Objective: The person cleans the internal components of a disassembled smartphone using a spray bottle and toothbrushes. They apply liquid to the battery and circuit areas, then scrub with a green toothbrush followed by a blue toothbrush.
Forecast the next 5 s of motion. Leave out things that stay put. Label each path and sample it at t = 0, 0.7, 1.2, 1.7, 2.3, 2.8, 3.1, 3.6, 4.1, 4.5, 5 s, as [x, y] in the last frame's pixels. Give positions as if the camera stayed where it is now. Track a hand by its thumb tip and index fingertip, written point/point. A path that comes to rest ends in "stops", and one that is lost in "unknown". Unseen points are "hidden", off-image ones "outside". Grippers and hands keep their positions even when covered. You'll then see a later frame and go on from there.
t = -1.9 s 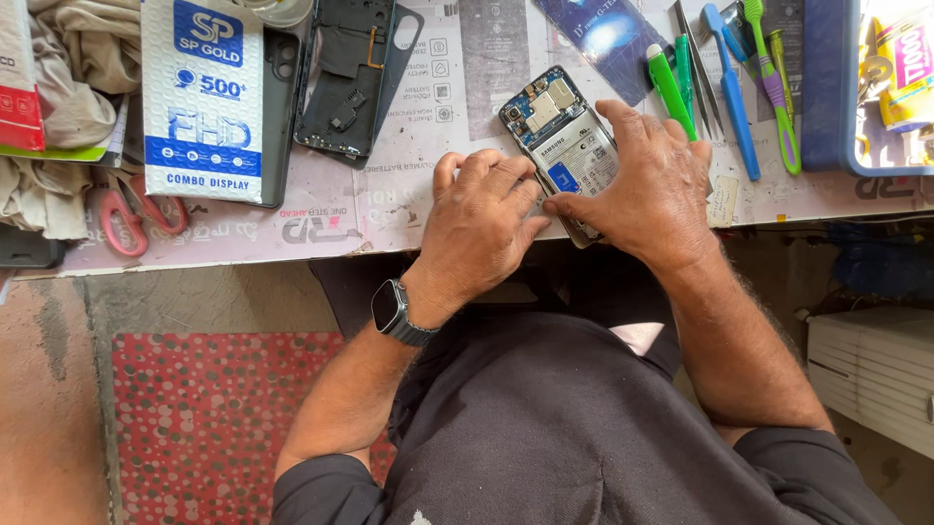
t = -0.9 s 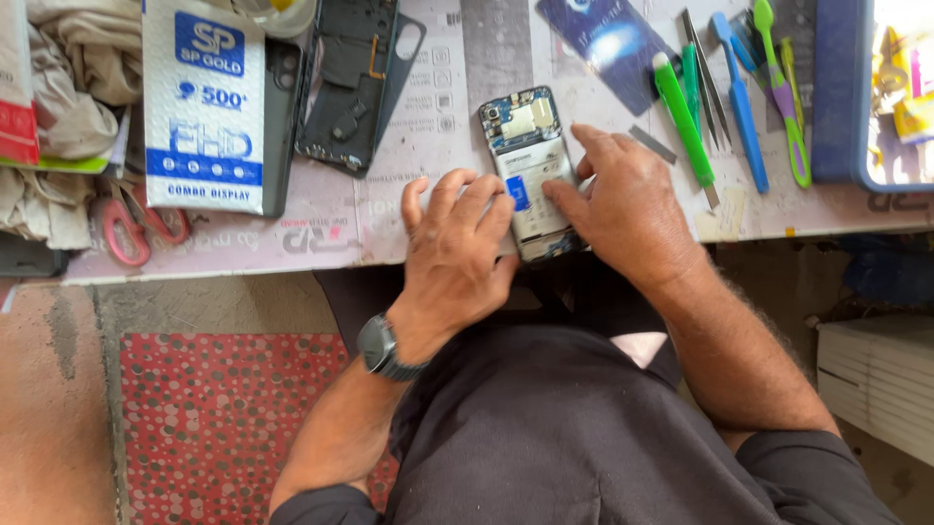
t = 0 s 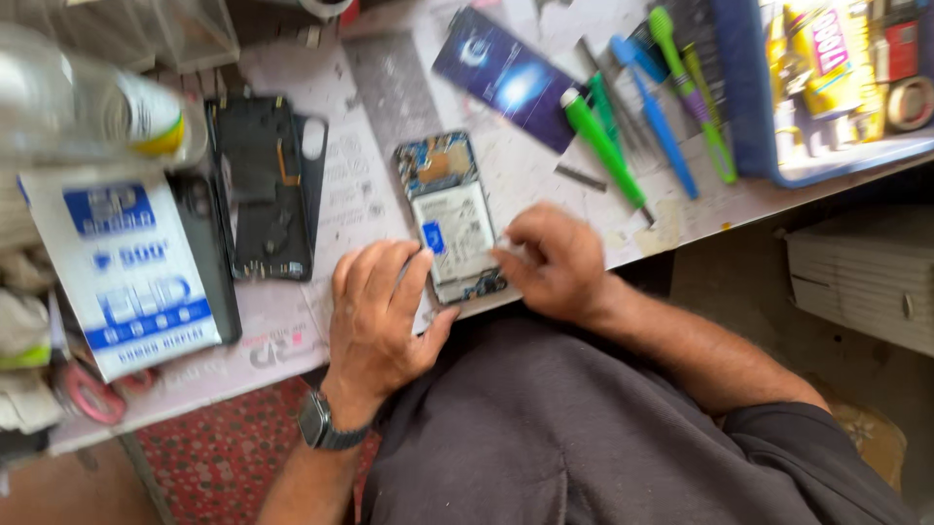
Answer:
disassembled smartphone: [450, 216] [450, 216] [450, 216] [450, 216] [450, 216] [450, 216] [450, 216] [442, 232] [446, 258] [455, 258] [460, 236]
clear spray bottle: [95, 111] [75, 117] [61, 121] [417, 22] [504, 8] [520, 45] stops
right hand: [498, 251]/[515, 235] [476, 243]/[483, 231] [475, 266]/[489, 259] [677, 173]/[711, 169] [730, 163]/[749, 146] [689, 90]/[690, 76] [667, 99]/[680, 78] [432, 189]/[413, 158] [431, 212]/[434, 180] [487, 266]/[479, 272] [477, 273]/[462, 257]

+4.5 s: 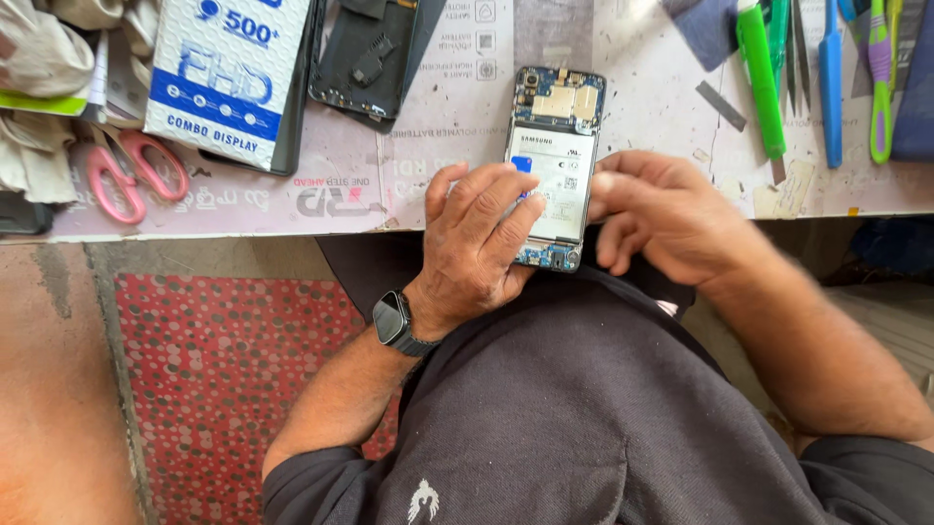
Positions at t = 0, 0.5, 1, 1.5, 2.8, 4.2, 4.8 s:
disassembled smartphone: [552, 169] [568, 146] [546, 122] [550, 121] [551, 118] [545, 119] [559, 91]
clear spray bottle: outside outside outside outside [760, 142] [714, 197] [732, 214]
green and purple toothbrush: [881, 64] [881, 64] [881, 64] outside [754, 75] stops
left hand: [532, 251]/[539, 201] [555, 185]/[502, 82] [576, 98]/[573, 65] [566, 103]/[548, 53] [575, 104]/[556, 72] [577, 104]/[574, 68] [569, 47]/[638, 50]
right hand: [603, 178]/[584, 186] [594, 178]/[577, 159] [835, 100]/[844, 90] [887, 48]/[892, 51] [820, 197]/outside [787, 234]/[825, 104] [882, 229]/[875, 8]

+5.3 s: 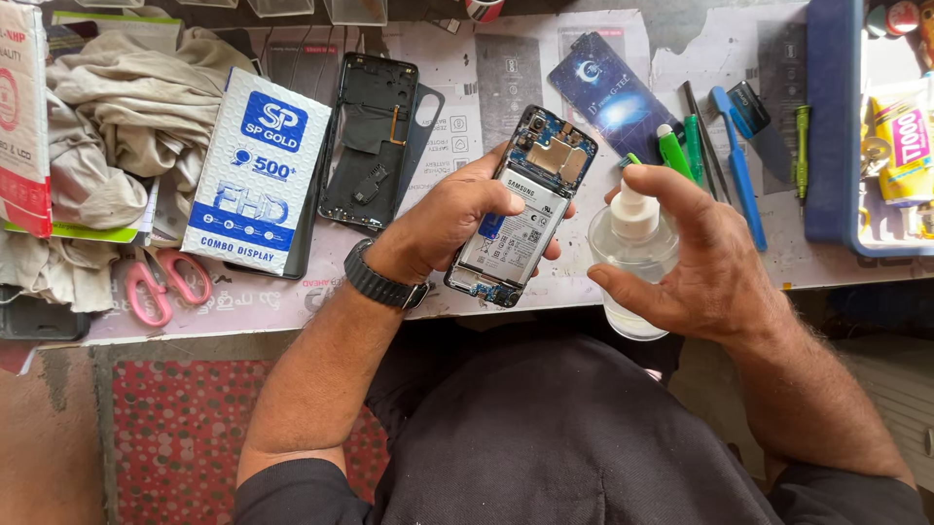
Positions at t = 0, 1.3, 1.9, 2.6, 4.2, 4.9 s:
disassembled smartphone: [524, 207] [520, 223] [514, 208] [497, 183] [506, 187] [513, 181]
clear spray bottle: [636, 260] [646, 247] [672, 251] [600, 313] hidden hidden
green and purple toothbrush: [629, 162] [629, 162] [629, 162] [629, 162] [629, 162] [676, 206]
left hand: [508, 203]/[552, 149] [511, 214]/[551, 172] [499, 196]/[540, 160] [479, 167]/[516, 141] [493, 169]/[537, 144] [501, 167]/[552, 158]
right hand: [596, 273]/[631, 166] [604, 252]/[650, 154] [625, 254]/[691, 165] [577, 345]/[586, 259] unknown

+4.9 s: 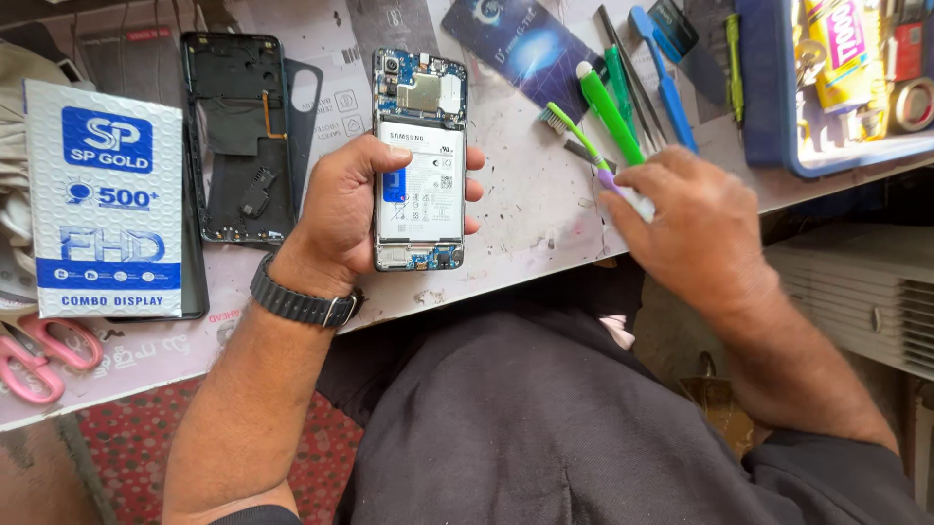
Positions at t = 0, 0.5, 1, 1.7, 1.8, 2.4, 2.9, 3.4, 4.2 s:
disassembled smartphone: [420, 160] [418, 158] [413, 155] [414, 146] [414, 147] [413, 147] [412, 151] [415, 141] [438, 178]
green and purple toothbrush: [598, 163] [569, 148] [582, 144] [473, 266] [472, 265] [481, 254] [500, 242] [497, 250] [494, 128]
left hand: [401, 148]/[461, 125] [394, 153]/[447, 121] [392, 158]/[445, 118] [400, 152]/[438, 105] [400, 152]/[435, 104] [398, 152]/[436, 102] [400, 160]/[441, 105] [403, 160]/[453, 112] [425, 195]/[460, 88]
right hand: [616, 190]/[636, 182] [607, 200]/[620, 178] [615, 180]/[626, 168] [530, 277]/[508, 247] [525, 275]/[503, 244] [531, 269]/[517, 236] [541, 259]/[527, 232] [558, 247]/[533, 229] [561, 145]/[545, 119]

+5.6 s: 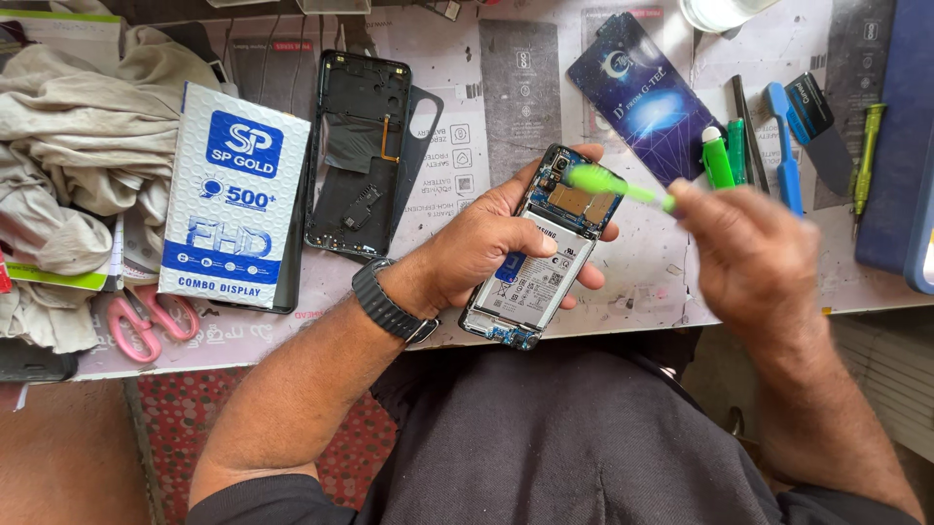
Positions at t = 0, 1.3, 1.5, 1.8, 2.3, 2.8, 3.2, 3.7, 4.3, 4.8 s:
green and purple toothbrush: [648, 194] [670, 188] [682, 179] [676, 190] [642, 185] [658, 179] [620, 204] [613, 224] [866, 199] [819, 160]
left hand: [542, 248]/[592, 146] [543, 250]/[600, 160] [541, 251]/[601, 159] [542, 254]/[601, 161] [542, 257]/[601, 174] [540, 257]/[599, 175] [542, 256]/[601, 166] [539, 256]/[599, 165] [554, 239]/[606, 145] [559, 237]/[611, 144]
right hand: [675, 211]/[670, 180] [706, 195]/[704, 170] [709, 193]/[712, 167] [713, 197]/[712, 171] [682, 195]/[680, 164] [688, 190]/[684, 166] [665, 217]/[654, 192] [653, 226]/[646, 202] [889, 240]/[916, 220] [814, 210]/[829, 199]

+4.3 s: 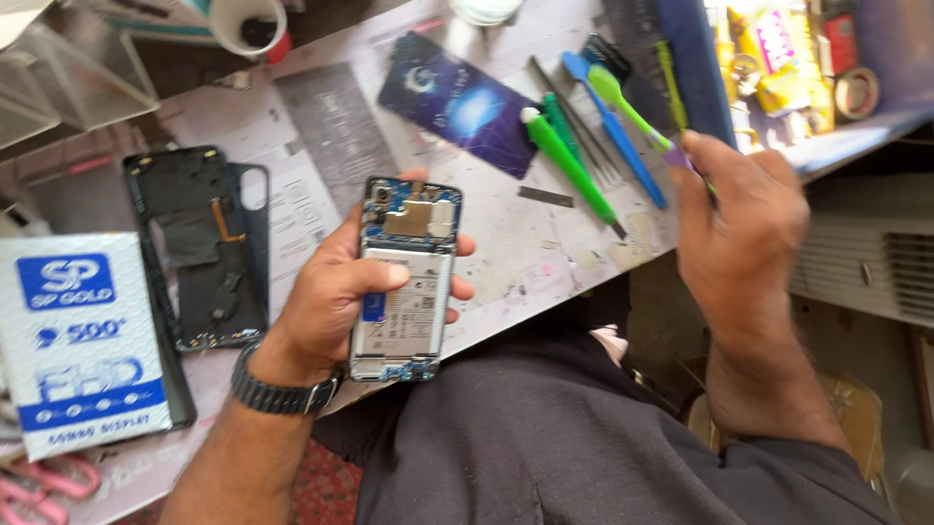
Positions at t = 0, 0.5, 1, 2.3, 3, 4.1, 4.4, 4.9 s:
green and purple toothbrush: [657, 139] [616, 117] [631, 145] stops
blue toothbrush: [617, 134] [617, 134] [568, 98] [535, 189] [495, 200] [468, 198] [464, 195] [450, 193]
left hand: [400, 277]/[420, 172] [403, 273]/[423, 171] [400, 276]/[423, 172] [392, 285]/[414, 177] [394, 285]/[418, 176] [404, 289]/[433, 184] [406, 290]/[436, 190] [407, 291]/[439, 196]
right hand: [680, 169]/[688, 147] [625, 162]/[631, 148] [590, 94]/[604, 87] [554, 220]/[522, 204] [483, 211]/[487, 245] [475, 216]/[453, 195] [475, 210]/[458, 188] [467, 207]/[445, 184]

